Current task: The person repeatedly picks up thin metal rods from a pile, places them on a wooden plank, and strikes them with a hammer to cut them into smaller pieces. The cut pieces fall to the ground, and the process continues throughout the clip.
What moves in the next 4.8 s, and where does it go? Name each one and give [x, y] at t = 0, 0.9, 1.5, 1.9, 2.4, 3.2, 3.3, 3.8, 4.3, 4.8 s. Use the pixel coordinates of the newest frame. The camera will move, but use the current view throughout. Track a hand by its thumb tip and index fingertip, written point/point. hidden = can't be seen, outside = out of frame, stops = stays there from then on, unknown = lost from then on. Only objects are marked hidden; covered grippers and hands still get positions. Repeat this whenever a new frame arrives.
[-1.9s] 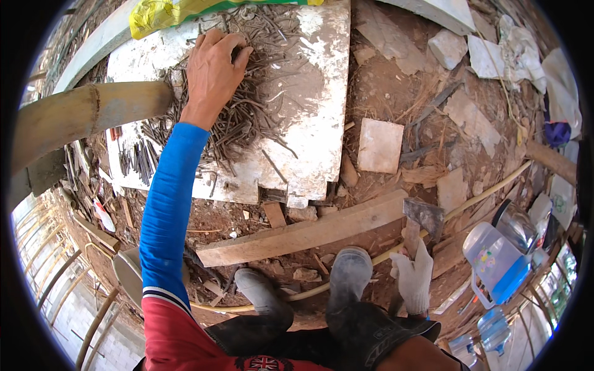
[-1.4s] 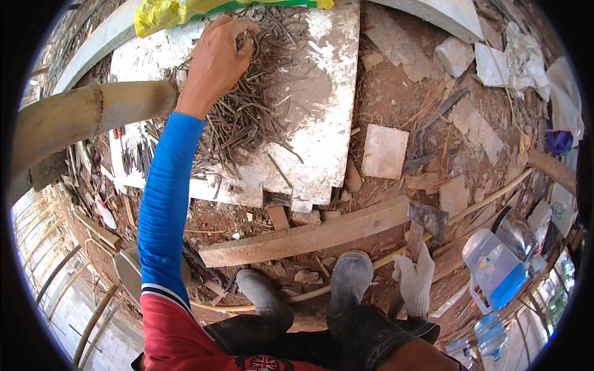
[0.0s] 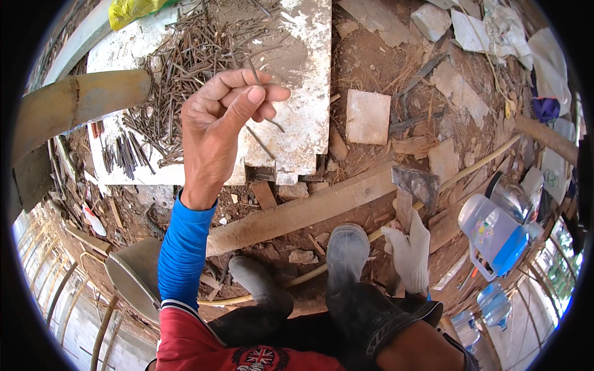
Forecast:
hatchet with wooden handle: [405, 209] [392, 207] [380, 176] [377, 172] [382, 222] [372, 212] [377, 213] [371, 219] [381, 220] [374, 216]
thin rusty metal rod: [254, 73] hidden hidden hidden [352, 189] stops
left hand: [257, 89]/[265, 77] [360, 212]/[359, 209] [340, 221]/[338, 211] [330, 211]/[345, 187] stops
right hand: [383, 228]/[392, 216] [369, 226]/[382, 209] [360, 201]/[371, 180] [360, 193]/[375, 170] [367, 237]/[386, 213] [364, 227]/[378, 206] [366, 232]/[382, 211] [362, 235]/[378, 213] [366, 238]/[382, 214] [370, 233]/[385, 210]

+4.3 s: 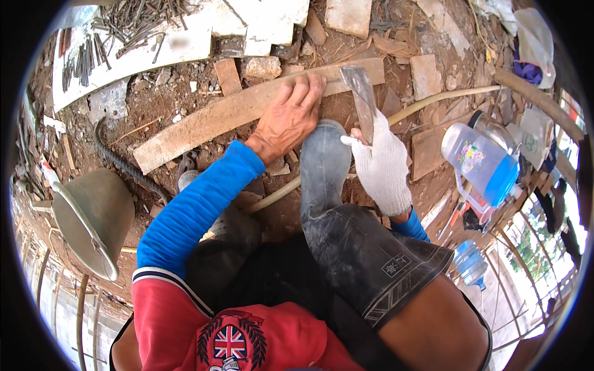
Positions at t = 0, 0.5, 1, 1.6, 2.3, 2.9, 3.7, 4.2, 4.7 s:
hatchet with wooden handle: [366, 115] [356, 114] [372, 105] [358, 110] [370, 112] [358, 115] [367, 108] [387, 101] [386, 92]
left hand: [306, 108]/[319, 76] [309, 110]/[320, 79] [309, 101]/[319, 70] [310, 105]/[320, 74] [305, 109]/[319, 77] [309, 104]/[322, 72] [306, 105]/[315, 74] [300, 90]/[303, 80] [72, 74]/[72, 78]
right hand: [349, 136]/[366, 110] [352, 135]/[368, 108] [359, 122]/[374, 99] [344, 129]/[363, 105] [352, 130]/[366, 107] [345, 135]/[365, 110] [349, 129]/[364, 108] [371, 118]/[374, 102] [370, 120]/[374, 99]

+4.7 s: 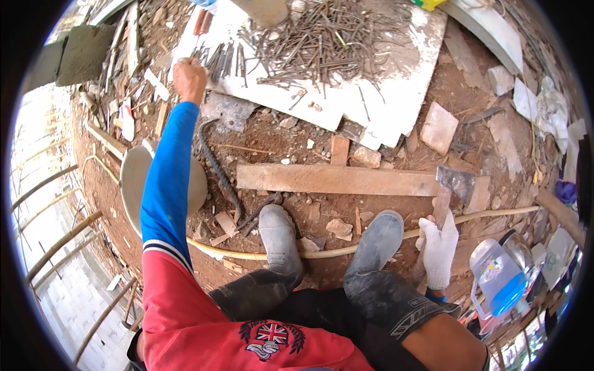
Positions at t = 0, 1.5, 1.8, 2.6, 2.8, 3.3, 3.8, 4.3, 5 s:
hatchet with wooden handle: [443, 203] [436, 215] [435, 217] [423, 207] [423, 207] [423, 206] [423, 207] [437, 212] [429, 214]
thin rusty metal rod: hidden hidden [418, 154] [413, 175] [412, 179] [412, 182] [413, 187] [410, 179] [412, 187]
left hand: [195, 59]/[193, 63] [372, 21]/[366, 19] [406, 159]/[404, 156] [398, 186]/[401, 181] [394, 191]/[405, 179] [389, 197]/[407, 179] [388, 199]/[410, 184] [383, 198]/[408, 185] [384, 203]/[410, 191]
right hand: [424, 221]/[432, 205] [419, 225]/[427, 216] [417, 227]/[428, 216] [407, 218]/[419, 207] [407, 217]/[419, 207] [407, 217]/[420, 206] [407, 216]/[419, 204] [418, 221]/[434, 206] [416, 225]/[430, 207]

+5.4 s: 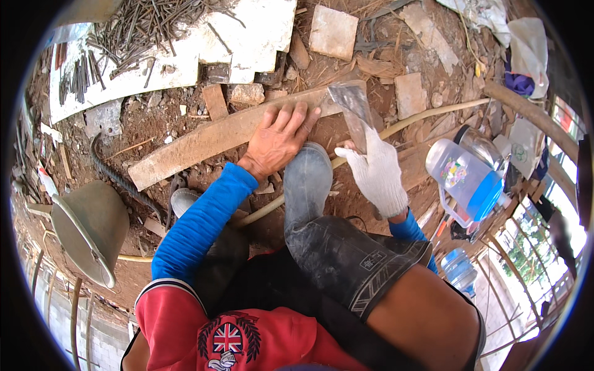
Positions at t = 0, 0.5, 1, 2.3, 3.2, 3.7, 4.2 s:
hatchet with wooden handle: [357, 128] [375, 138] [343, 128] [358, 129] [360, 135] [356, 137] [342, 129]
left hand: [295, 134]/[319, 110] [294, 134]/[316, 110] [297, 133]/[316, 107] [309, 110]/[305, 104] [296, 123]/[311, 101] stops
right hand: [344, 149]/[355, 123] [343, 148]/[358, 118] [335, 143]/[344, 126] [339, 143]/[346, 133] [342, 149]/[348, 145] [337, 148]/[350, 129] [331, 142]/[346, 126]

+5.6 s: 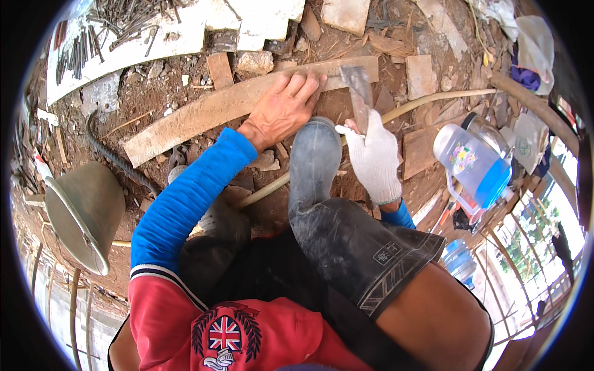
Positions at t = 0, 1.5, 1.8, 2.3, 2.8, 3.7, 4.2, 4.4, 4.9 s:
hatchet with wooden handle: [359, 109] [356, 106] [366, 110] [404, 100] [390, 99] [384, 84] [385, 87] [375, 84] [374, 74]
thin rusty metal rod: [331, 76] [332, 80] [340, 80] [346, 81] [342, 74] hidden hidden hidden hidden
left hand: [303, 102]/[324, 73] [305, 100]/[323, 70] [324, 102]/[333, 74] [262, 49]/[261, 40] [319, 87]/[326, 79] [64, 55]/[64, 59] [107, 21]/[99, 22] [107, 29]/[100, 28] [97, 31]/[86, 36]
right hand: [344, 125]/[358, 109] [343, 118]/[358, 106] [349, 124]/[365, 112] [376, 114]/[382, 99] [368, 116]/[376, 101] [365, 104]/[370, 85] [366, 105]/[370, 88] [360, 105]/[365, 88] [357, 98]/[361, 78]

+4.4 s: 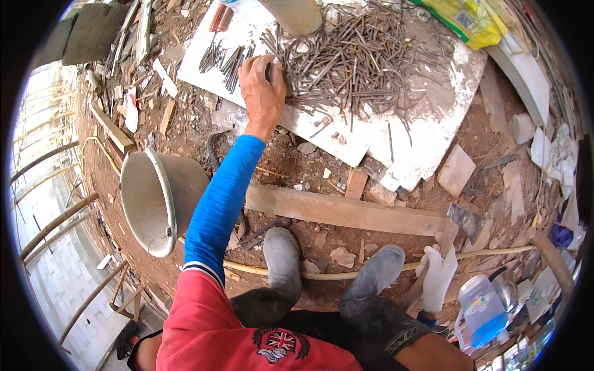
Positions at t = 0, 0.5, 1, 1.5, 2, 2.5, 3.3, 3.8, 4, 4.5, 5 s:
hatchet with wooden handle: [446, 237] [449, 230] [447, 228] [447, 227] [444, 231] [448, 244] [433, 247] [428, 249] [421, 254] [421, 253] [427, 259]
left hand: [278, 65]/[272, 57] [266, 56]/[253, 50] [286, 92]/[259, 89] [262, 80]/[249, 77] [251, 60]/[249, 63] [381, 192]/[390, 183] [403, 222]/[407, 219] [382, 229]/[403, 217] [382, 228]/[404, 214] stops
right hand: [429, 250]/[438, 235] [430, 244]/[440, 227] [428, 243]/[436, 229] [427, 244]/[436, 227] [426, 246]/[433, 233] [430, 254]/[438, 241] [413, 256]/[422, 247] [411, 258]/[414, 255] [405, 262]/[414, 255] [406, 259]/[420, 248] [411, 263]/[424, 250]

